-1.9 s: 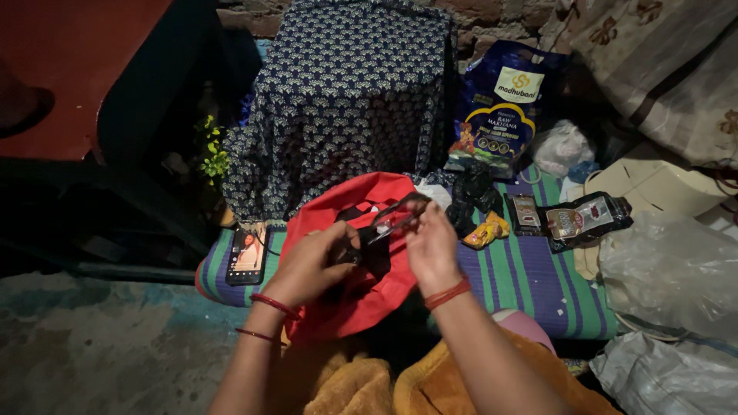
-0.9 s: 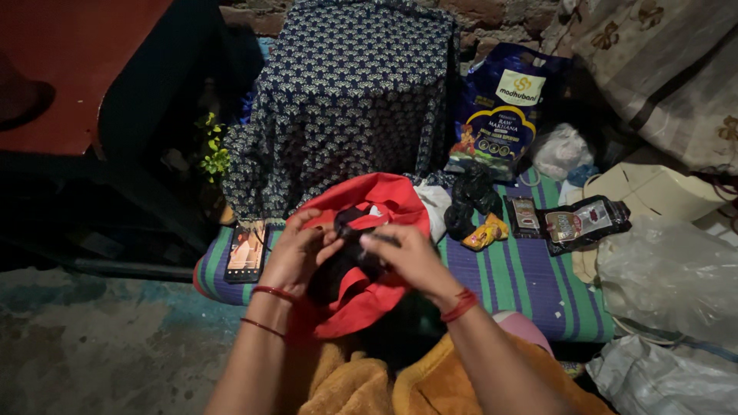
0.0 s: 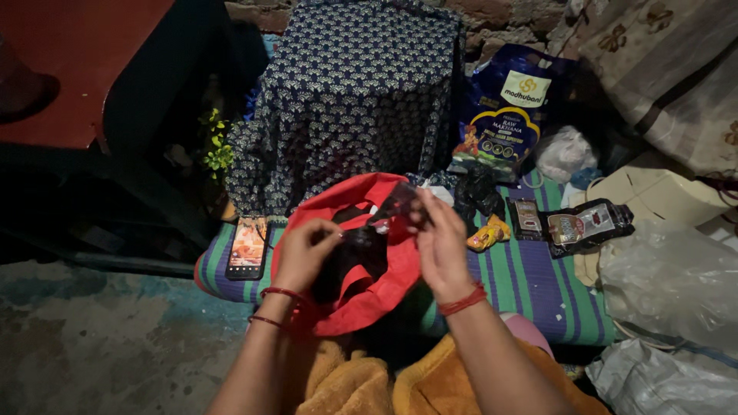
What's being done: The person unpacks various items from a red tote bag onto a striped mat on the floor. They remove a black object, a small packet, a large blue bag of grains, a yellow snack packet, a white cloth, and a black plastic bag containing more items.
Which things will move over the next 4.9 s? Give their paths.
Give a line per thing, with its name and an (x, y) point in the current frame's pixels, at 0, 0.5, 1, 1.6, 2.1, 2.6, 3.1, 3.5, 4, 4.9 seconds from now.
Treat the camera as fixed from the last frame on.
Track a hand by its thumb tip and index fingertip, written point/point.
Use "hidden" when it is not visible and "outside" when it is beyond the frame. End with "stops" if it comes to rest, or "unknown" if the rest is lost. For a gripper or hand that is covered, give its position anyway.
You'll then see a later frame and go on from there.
black plastic bag: (361, 244) (368, 243) (366, 239) (363, 246) (370, 242) (344, 245) (349, 241) (352, 243) (347, 243) (346, 245)
left hand: (339, 233)/(337, 233) (356, 246)/(356, 236) (356, 244)/(352, 234) (354, 256)/(356, 235) (354, 253)/(354, 241) (349, 240)/(341, 226) (347, 236)/(342, 239) (348, 240)/(350, 227) (338, 225)/(330, 224) (329, 220)/(323, 209)
right hand: (428, 193)/(420, 193) (439, 193)/(435, 207) (410, 216)/(414, 204) (373, 237)/(374, 238) (377, 235)/(377, 194) (370, 240)/(369, 241) (363, 249)/(364, 250) (364, 247)/(365, 249) (352, 262)/(360, 259) (398, 219)/(399, 202)

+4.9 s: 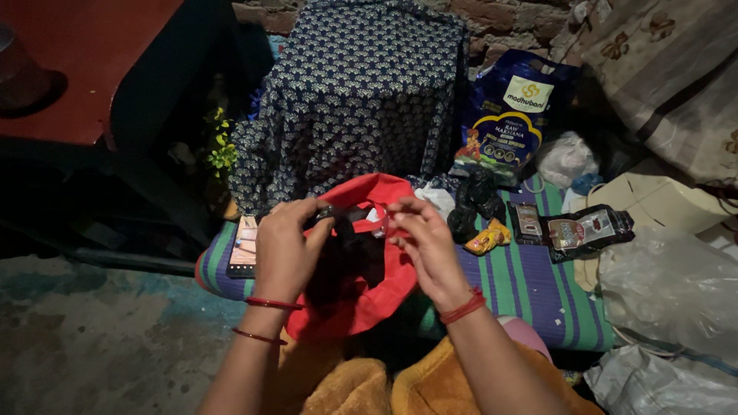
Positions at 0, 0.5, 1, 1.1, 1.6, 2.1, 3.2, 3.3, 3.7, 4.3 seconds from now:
black plastic bag: (346, 244) (364, 239) (374, 237) (371, 238) (348, 234) (345, 242) (340, 247) (346, 237) (350, 228) (349, 211)
left hand: (331, 219)/(324, 209) (323, 202)/(317, 173) (333, 211)/(335, 206) (334, 212)/(339, 206) (338, 219)/(348, 207) (295, 203)/(302, 199) (318, 213)/(311, 176) (288, 213)/(283, 175) (274, 208)/(268, 177) (371, 276)/(371, 241)
right hand: (399, 220)/(400, 203) (384, 223)/(385, 218) (404, 210)/(404, 204) (406, 207)/(399, 203) (366, 242)/(366, 218) (384, 239)/(390, 231) (392, 220)/(399, 204) (429, 205)/(430, 198) (443, 198)/(445, 191) (392, 217)/(393, 217)

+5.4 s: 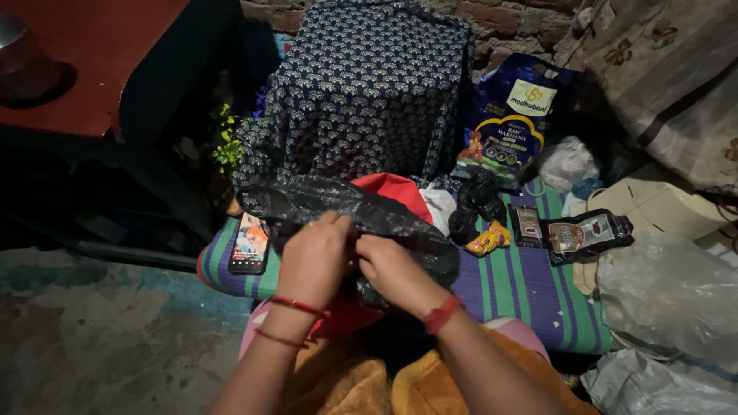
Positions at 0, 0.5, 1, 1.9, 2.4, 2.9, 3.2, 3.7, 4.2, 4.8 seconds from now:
black plastic bag: (357, 225) (361, 249) (366, 260) (355, 257) (351, 256) (357, 267) (364, 253) (358, 244) stops
yellow and black rice packet: hidden (349, 269) (351, 273) (353, 279) (351, 271) (352, 268) (352, 266) (353, 263) (364, 265) (360, 264)
left hand: (341, 239)/(344, 233) (314, 264)/(314, 248) (322, 262)/(326, 251) (326, 286)/(329, 251) (337, 266)/(332, 250) (334, 256)/(324, 243) (336, 238)/(338, 243) (313, 199)/(331, 194) (322, 217)/(319, 191) (367, 247)/(348, 217)
right hand: (358, 260)/(357, 256) (403, 289)/(411, 261) (364, 295)/(352, 287) (371, 297)/(366, 265) (350, 254)/(349, 241) (386, 249)/(386, 222) (376, 243)/(376, 222) (371, 230)/(370, 221) (361, 252)/(354, 251) (362, 254)/(374, 244)

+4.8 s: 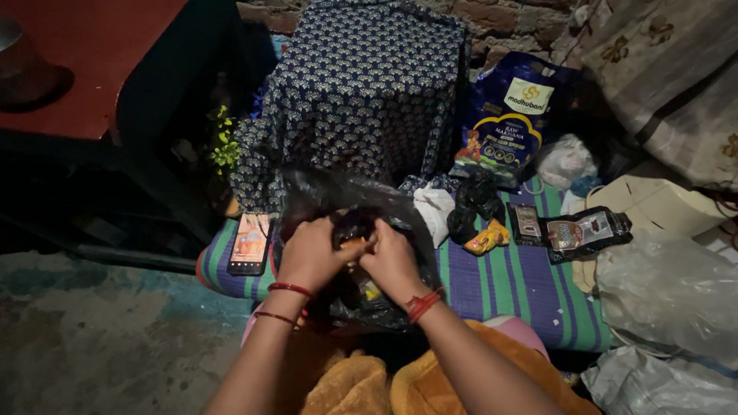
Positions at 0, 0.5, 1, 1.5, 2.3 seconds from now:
black plastic bag: (357, 242) (359, 253) (432, 194) (546, 216) (614, 268)
yellow and black rice packet: (360, 263) (370, 265) (425, 211) (547, 210) (620, 265)
red tote bag: (362, 236) (362, 236) (362, 236) (366, 251) (366, 244)
left hand: (366, 246)/(347, 216) (354, 234)/(335, 201) (364, 216)/(355, 164) (429, 284)/(436, 233) (384, 261)/(387, 222)
right hand: (361, 253)/(374, 242) (365, 253)/(369, 244) (446, 193)/(446, 178) (590, 189)/(581, 183) (640, 262)/(675, 264)

